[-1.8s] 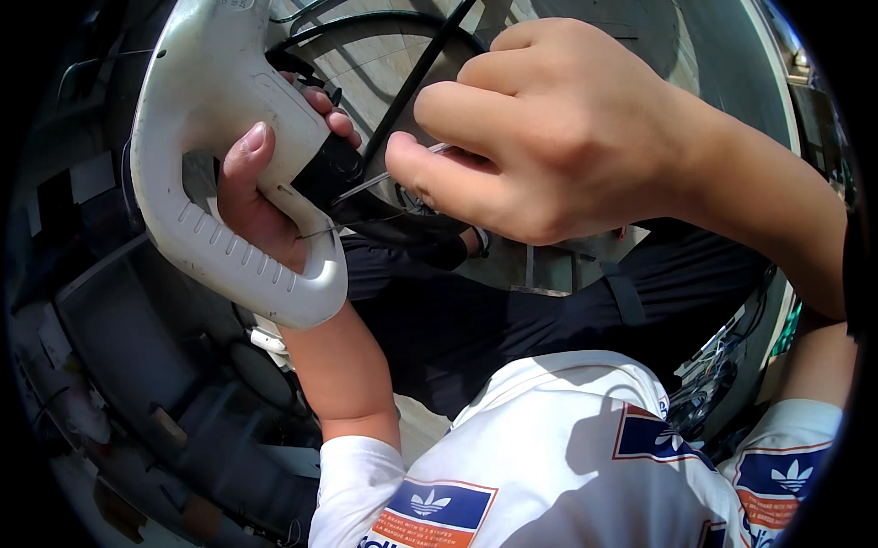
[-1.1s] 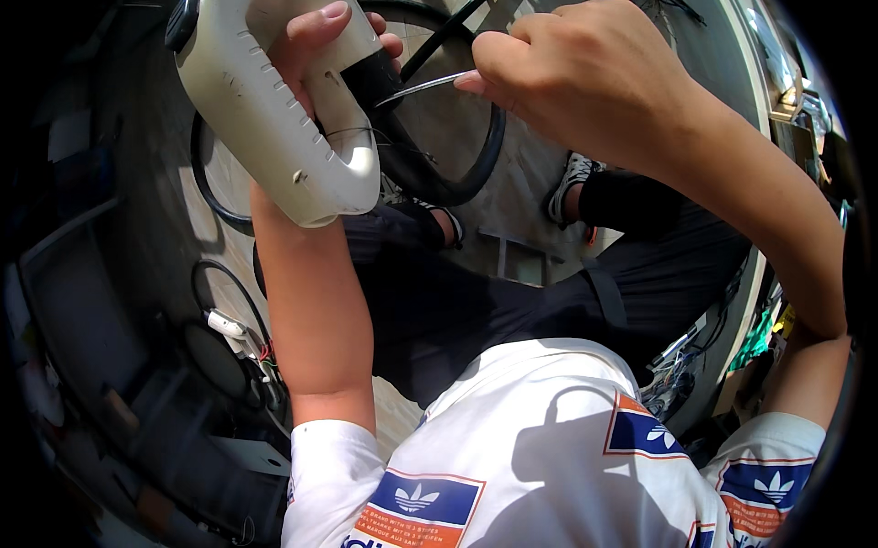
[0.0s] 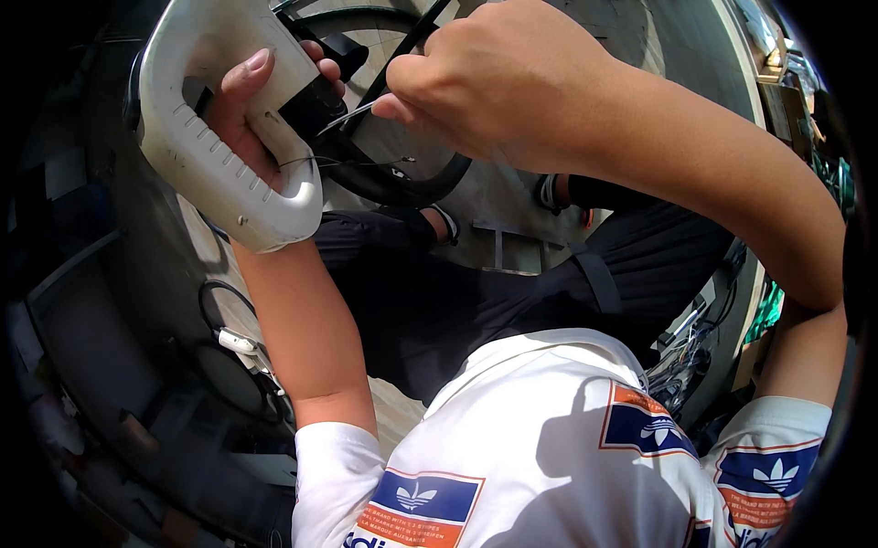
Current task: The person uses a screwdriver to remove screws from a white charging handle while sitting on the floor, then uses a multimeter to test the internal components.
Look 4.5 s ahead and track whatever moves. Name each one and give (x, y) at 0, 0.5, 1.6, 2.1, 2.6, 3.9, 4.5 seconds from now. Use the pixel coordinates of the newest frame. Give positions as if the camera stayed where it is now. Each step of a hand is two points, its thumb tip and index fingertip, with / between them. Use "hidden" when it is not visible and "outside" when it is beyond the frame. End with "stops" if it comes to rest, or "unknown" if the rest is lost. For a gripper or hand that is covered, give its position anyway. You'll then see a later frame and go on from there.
white charging handle with black cable: (219, 82) (185, 102) (227, 80) (234, 97) (255, 68) (255, 54) (179, 103)
small yellow-handled screwdriver: (373, 105) (360, 129) (370, 101) (384, 101) (408, 63) (389, 86) (350, 143)
left hand: (256, 56)/(292, 37) (193, 197)/(235, 87) (271, 102)/(294, 57) (285, 92)/(309, 57) (310, 57)/(317, 31) (307, 72)/(323, 39) (193, 198)/(226, 92)
right hand: (406, 98)/(474, 89) (439, 140)/(410, 114) (434, 86)/(397, 74) (420, 102)/(423, 93) (419, 73)/(453, 60) (409, 88)/(455, 95) (426, 156)/(425, 158)

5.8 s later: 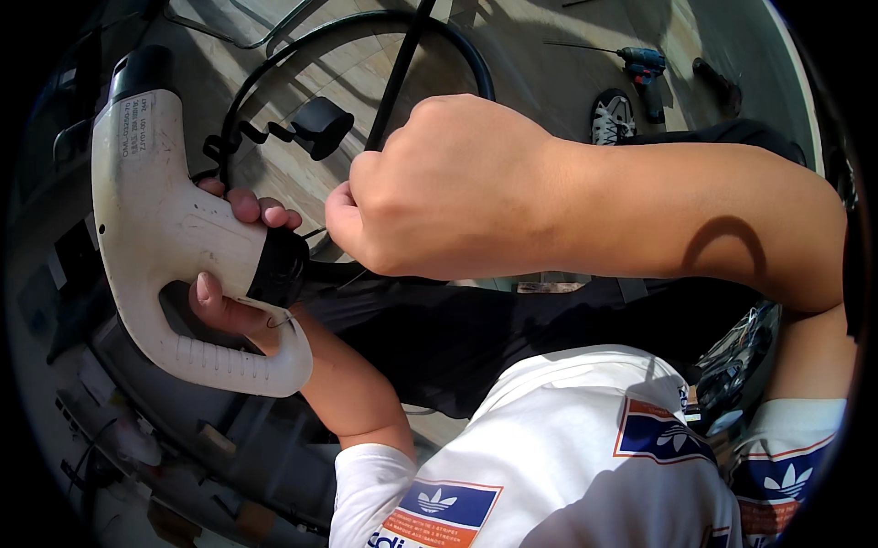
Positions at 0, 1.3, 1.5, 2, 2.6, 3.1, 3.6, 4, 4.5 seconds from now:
white charging handle with black cable: (167, 226) (188, 225) (187, 226) (211, 210) (229, 210) (237, 216) (204, 185) outside hidden
small yellow-handled screwdriver: (322, 230) (372, 190) (366, 188) (389, 158) (380, 157) (385, 163) (463, 115) (551, 83) (665, 69)
left hand: (196, 293)/(211, 180) (222, 238)/(250, 156) (219, 233)/(242, 158) (235, 194)/(264, 139) (244, 171)/(271, 126) (262, 179)/(277, 131) (221, 164)/(252, 124) (224, 13)/outside unknown
right hand: (403, 214)/(378, 194) (438, 190)/(404, 179) (441, 185)/(398, 177) (419, 170)/(438, 149) (397, 167)/(449, 152) (407, 180)/(445, 159) (445, 176)/(511, 157) (461, 172)/(473, 115) (584, 93)/(579, 68)

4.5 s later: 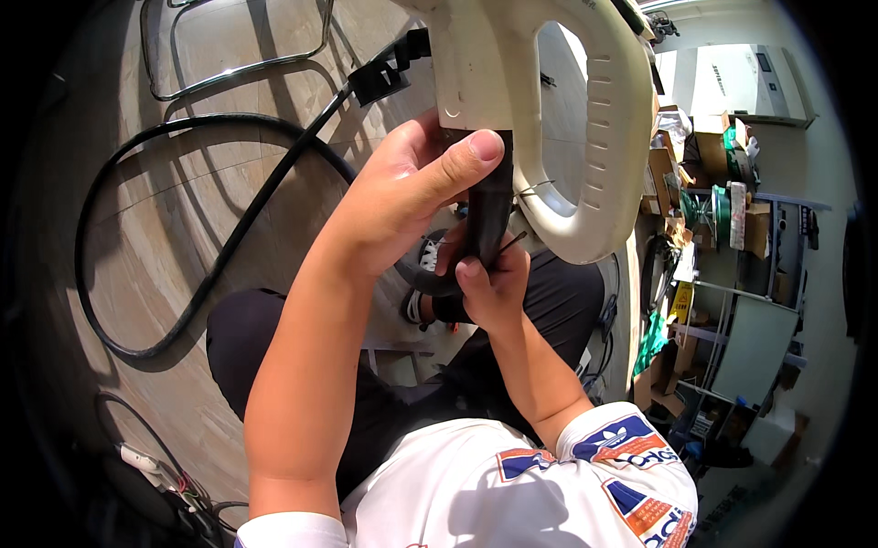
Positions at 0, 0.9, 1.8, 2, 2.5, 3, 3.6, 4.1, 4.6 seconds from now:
white charging handle with black cable: (514, 75) (394, 75) (207, 136) (201, 148) (228, 146) (300, 92) (448, 79) (525, 258) (680, 109)
small yellow-handled screwdriver: (510, 244) hidden (573, 148) (521, 237) (457, 314) (476, 301) hidden hidden hidden
left hand: (499, 135)/(495, 127) (399, 93)/(423, 122) (239, 200)/(231, 205) (222, 208)/(220, 217) (205, 188)/(218, 218) (315, 145)/(302, 167) (459, 176)/(424, 158) (540, 394)/(491, 326) unknown
right hand: (458, 262)/(450, 237) (398, 228)/(410, 224) (563, 164)/(559, 177) (523, 236)/(514, 244) (462, 297)/(458, 307) (493, 276)/(491, 285) (638, 175)/(616, 164) (672, 234)/(624, 179) (726, 308)/(739, 178)

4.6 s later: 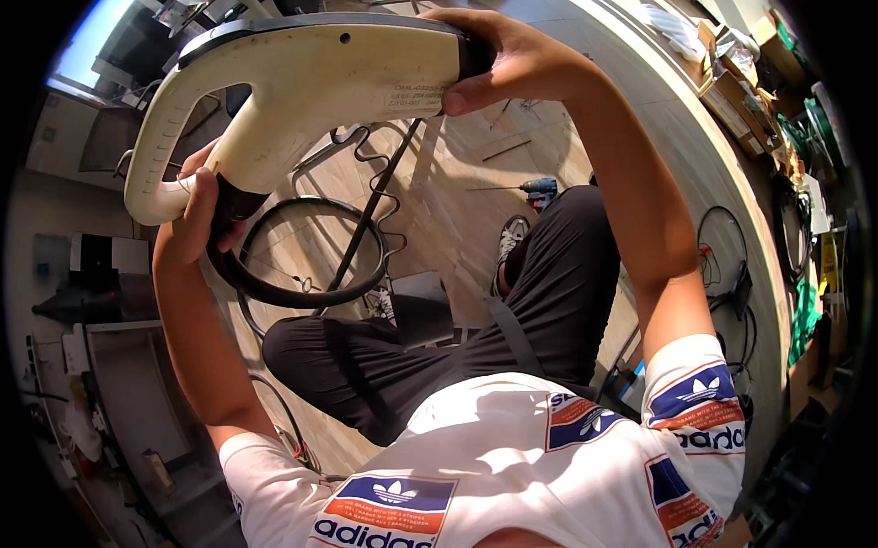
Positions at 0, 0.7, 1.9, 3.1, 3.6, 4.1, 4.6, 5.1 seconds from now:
white charging handle with black cable: (309, 89) (325, 139) (371, 180) (333, 170) stops
left hand: (196, 167)/(238, 141) (294, 141)/(296, 163) (360, 184)/(347, 180) (244, 243)/(246, 240) (207, 251)/(208, 249) (315, 180)/(313, 179) (390, 188)/(390, 183) (376, 204)/(369, 199)
right hand: (439, 105)/(399, 41) (346, 149)/(367, 161) (414, 193)/(432, 195) (603, 158)/(607, 159) (601, 308)/(600, 313) (598, 309)/(600, 313) (646, 252)/(658, 235) (635, 249)/(641, 236)

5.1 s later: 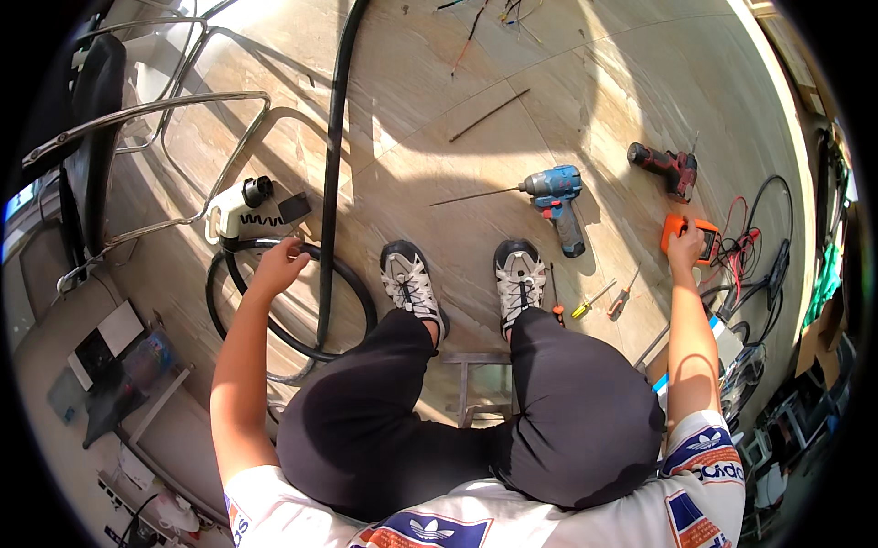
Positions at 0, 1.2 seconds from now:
orange multimeter with test leads: (690, 240) (597, 251)
left hand: (309, 255)/(298, 240) (364, 245)/(351, 238)
right hand: (675, 234)/(686, 215) (650, 222)/(653, 233)

